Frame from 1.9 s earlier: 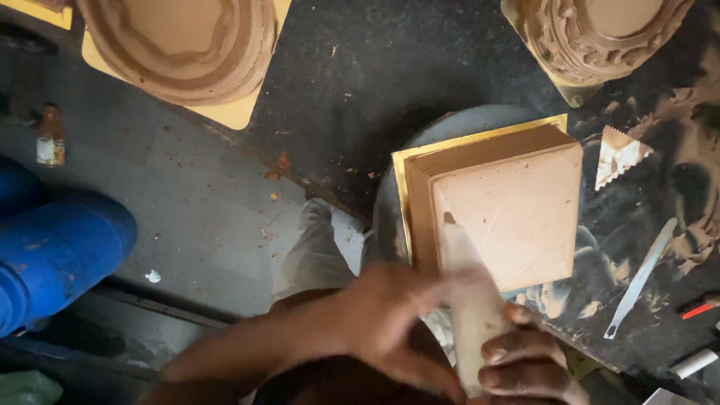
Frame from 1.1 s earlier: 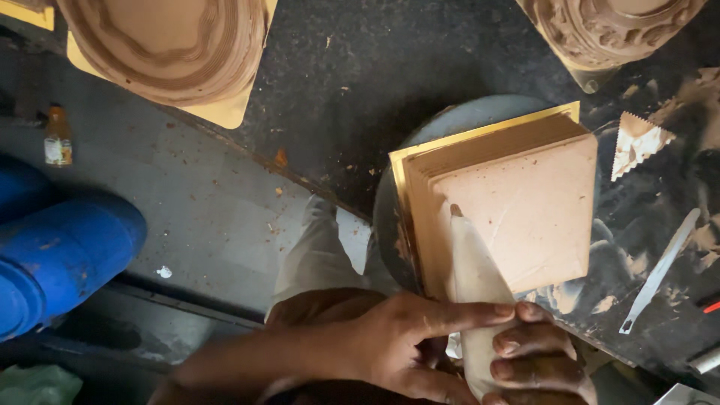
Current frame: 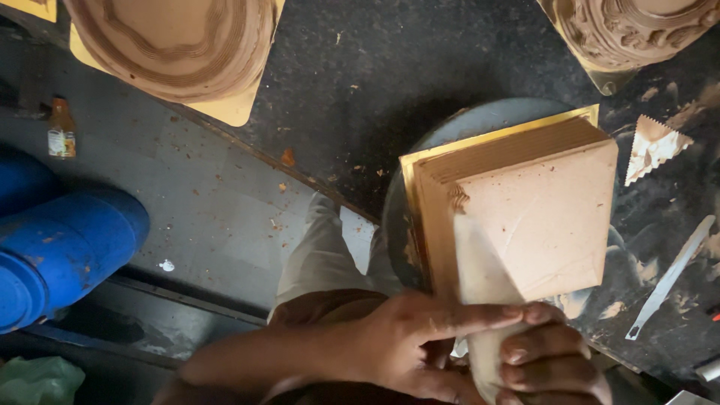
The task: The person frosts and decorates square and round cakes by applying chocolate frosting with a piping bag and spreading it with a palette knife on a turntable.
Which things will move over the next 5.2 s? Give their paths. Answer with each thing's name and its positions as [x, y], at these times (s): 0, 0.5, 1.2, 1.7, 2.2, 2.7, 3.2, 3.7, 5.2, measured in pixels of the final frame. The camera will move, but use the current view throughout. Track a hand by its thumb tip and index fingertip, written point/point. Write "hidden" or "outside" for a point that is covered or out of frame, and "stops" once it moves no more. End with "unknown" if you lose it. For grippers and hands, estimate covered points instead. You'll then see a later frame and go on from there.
white piping bag: [488, 298] [500, 309] [506, 342] [508, 360] [556, 388] outside [484, 371] [468, 364] [494, 388]
square chocolate cake on gold board: [523, 211] [523, 211] [523, 211] [523, 211] [523, 211] [542, 218] [522, 236] stops
round grey turntable: [498, 205] [498, 205] [498, 205] [498, 205] [498, 205] [529, 221] [501, 228] stops
left hand: outside/[502, 313] outside/[511, 326] outside/[514, 362] outside/[522, 385] outside/[503, 362] [394, 221]/[393, 189] [374, 240]/[369, 205] outside/[474, 357] outside/[505, 392]
right hand: [494, 394]/[520, 401] [506, 401]/outside outside outside outside outside outside outside outside

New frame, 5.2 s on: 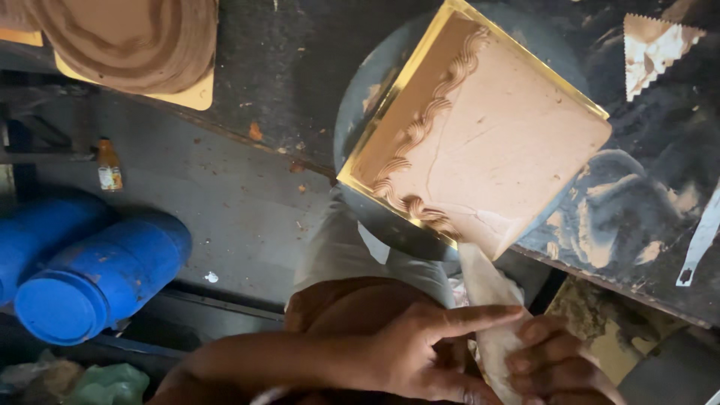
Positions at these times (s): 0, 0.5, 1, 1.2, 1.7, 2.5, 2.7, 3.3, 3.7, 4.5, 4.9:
white piping bag: [497, 309] [529, 328] [544, 310] [554, 274] [524, 221] [485, 211] [478, 204] [476, 201] [487, 217] [530, 245] [538, 254]
square chocolate cake on gold board: [481, 133] [481, 133] [506, 109] [518, 111] [515, 71] stops
round grey turntable: [467, 133] [467, 133] [494, 109] [496, 101] [497, 62] stops
left hand: [483, 402]/[507, 311] outside/[545, 330] [390, 197]/[392, 196] [369, 148]/[363, 126] [365, 117]/[363, 97] [481, 305]/[483, 202] [479, 299]/[478, 196] [483, 297]/[487, 196] [493, 310]/[498, 217] [515, 335]/[537, 247] [524, 342]/[543, 258]
right hand: [530, 397]/[542, 397] outside/[570, 403] [618, 388]/[587, 373] [590, 355]/[608, 356] [546, 285]/[574, 290] [509, 285]/[530, 281] [505, 274]/[523, 274] [516, 275]/[530, 272] [535, 299]/[544, 296] [568, 327]/[572, 323] [581, 338]/[590, 338]

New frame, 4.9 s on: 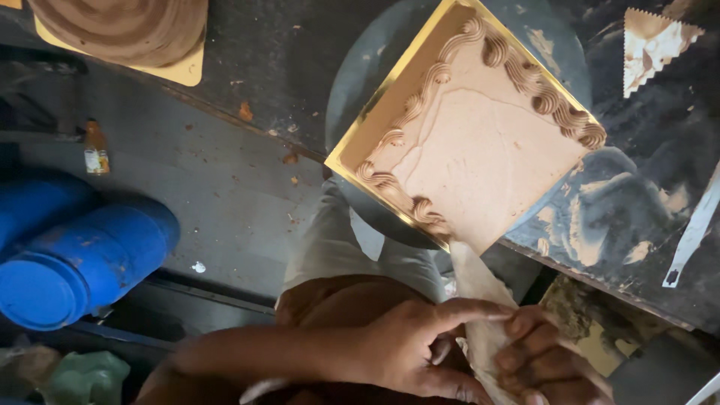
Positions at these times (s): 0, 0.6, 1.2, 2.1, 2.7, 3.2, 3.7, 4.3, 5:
white piping bag: [487, 306] [539, 305] [505, 294] [433, 274] [433, 257] [449, 264] [462, 278] [478, 300] [484, 324]
square chocolate cake on gold board: [472, 128] [466, 118] [465, 141] [444, 112] stops
round grey turntable: [459, 121] [453, 111] [463, 135] [444, 104] stops
left hand: [470, 398]/[492, 312] [348, 199]/[333, 178] [356, 172]/[356, 146] [433, 359]/[435, 254] [431, 341]/[443, 243] [442, 349]/[457, 256] [452, 361]/[472, 273] [465, 379]/[493, 293] outside/[498, 325]
right hand: [523, 397]/[532, 395] [570, 397]/[575, 393] [528, 367]/[539, 369] [482, 355]/[480, 341] [470, 337]/[483, 326] [511, 353]/[504, 347] [515, 369]/[505, 360] [522, 379]/[512, 374] outside

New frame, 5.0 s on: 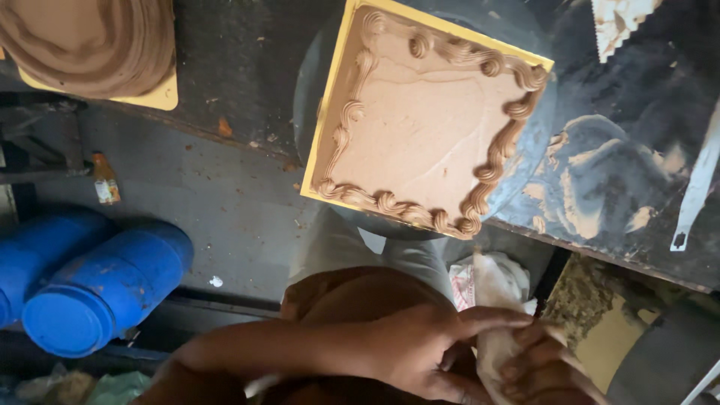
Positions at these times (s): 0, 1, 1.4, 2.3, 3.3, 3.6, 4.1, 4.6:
white piping bag: [499, 315] [458, 356] outside [294, 279] [354, 275] [398, 284] [419, 288] [318, 263]
square chocolate cake on gold board: [428, 121] [428, 121] [428, 121] [428, 121] [428, 121] [428, 121] [362, 72] [320, 81]
round grey turntable: [425, 113] [425, 113] [425, 113] [425, 113] [425, 113] [425, 113] [368, 82] [325, 98]
left hand: outside/[512, 315] [443, 331]/[466, 295] [452, 386]/[493, 372] [281, 333]/[288, 258] [316, 339]/[338, 272] [350, 346]/[380, 285] [282, 176]/[290, 179] [258, 228]/[261, 185]
right hand: outside/[528, 400] outside/[487, 391] outside/[454, 395] [249, 361]/[277, 339] [322, 337]/[340, 340] [368, 339]/[386, 345] [419, 331]/[422, 328] [312, 333]/[319, 327]

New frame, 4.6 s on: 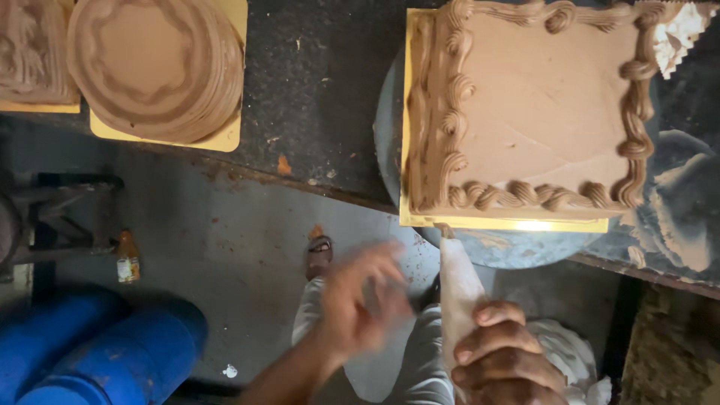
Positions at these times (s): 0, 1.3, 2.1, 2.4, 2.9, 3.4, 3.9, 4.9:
white piping bag: [465, 309] [591, 320] [473, 303] [459, 295] [524, 301] [556, 313] [506, 329] [497, 323]
square chocolate cake on gold board: [538, 113] [538, 113] [538, 113] [538, 113] [538, 113] [538, 113] [509, 136] [537, 128]
round grey turntable: [518, 135] [518, 135] [518, 135] [518, 135] [518, 135] [518, 135] [483, 129] [501, 121]
left hand: [387, 277]/[384, 232] [462, 281]/[463, 299] [429, 349]/[420, 269] [448, 380]/[449, 298] [496, 386]/[507, 310] [460, 296]/[464, 292] [360, 229]/[338, 201] outside/[484, 335]
right hand: [484, 393]/[482, 385] [577, 379]/[589, 386] [492, 391]/[500, 383] [476, 382]/[487, 373] [535, 385]/[549, 380] [559, 334]/[575, 343] [520, 325]/[577, 382] [544, 341]/[561, 362]

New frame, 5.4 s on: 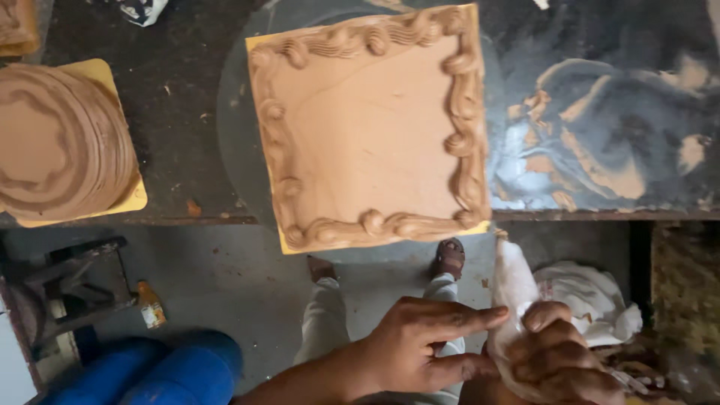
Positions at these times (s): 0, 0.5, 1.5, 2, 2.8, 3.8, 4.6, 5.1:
white piping bag: [518, 306] [593, 353] [527, 264] [506, 259] [532, 269] [634, 245] [514, 237] [496, 237]
square chocolate cake on gold board: [371, 128] [371, 128] [371, 128] [371, 128] [371, 128] [460, 144] [428, 94] [428, 94]
round grey turntable: [360, 121] [360, 121] [360, 121] [360, 121] [360, 121] [433, 139] [413, 83] [413, 83]
left hand: [484, 374]/[498, 312] [529, 329]/[545, 287] outside/[510, 277] [504, 402]/[495, 282] outside/[528, 287] [440, 283]/[436, 273] [399, 262]/[380, 228] [508, 365]/[474, 237]
right hand: [535, 387]/[541, 381] outside/[611, 367] [681, 348]/[658, 348] [593, 342]/[616, 328] [658, 340]/[645, 344] outside [630, 298]/[611, 290] [618, 260]/[599, 284]

